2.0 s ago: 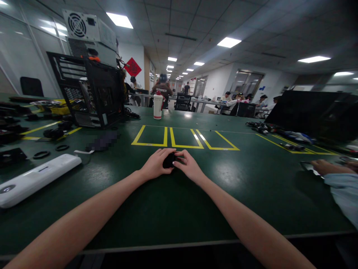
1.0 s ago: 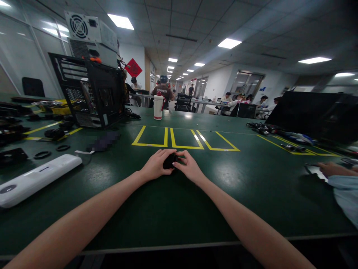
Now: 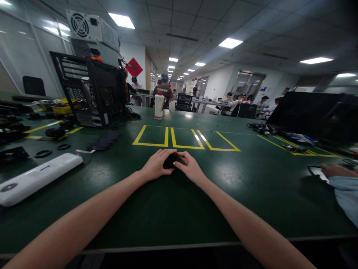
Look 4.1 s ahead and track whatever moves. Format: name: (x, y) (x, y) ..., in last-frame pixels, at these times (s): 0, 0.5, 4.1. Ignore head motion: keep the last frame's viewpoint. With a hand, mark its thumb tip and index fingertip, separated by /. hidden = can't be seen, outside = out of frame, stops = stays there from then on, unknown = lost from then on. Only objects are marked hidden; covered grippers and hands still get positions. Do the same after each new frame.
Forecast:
black computer mouse: (170, 161) (171, 161) (92, 175)
left hand: (172, 169)/(178, 151) (173, 168)/(178, 151) (105, 178)/(108, 163)
right hand: (176, 163)/(175, 155) (175, 164)/(175, 155) (269, 149)/(271, 153)

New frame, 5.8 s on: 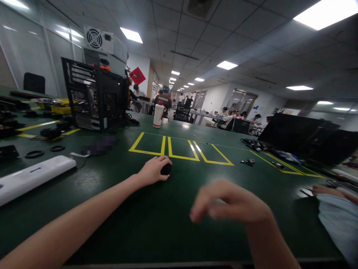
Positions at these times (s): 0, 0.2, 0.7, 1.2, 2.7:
right hand: (195, 190)/(186, 190) (174, 169)/(173, 162) (171, 171)/(169, 163) (171, 170)/(171, 166) (169, 173)/(169, 165)

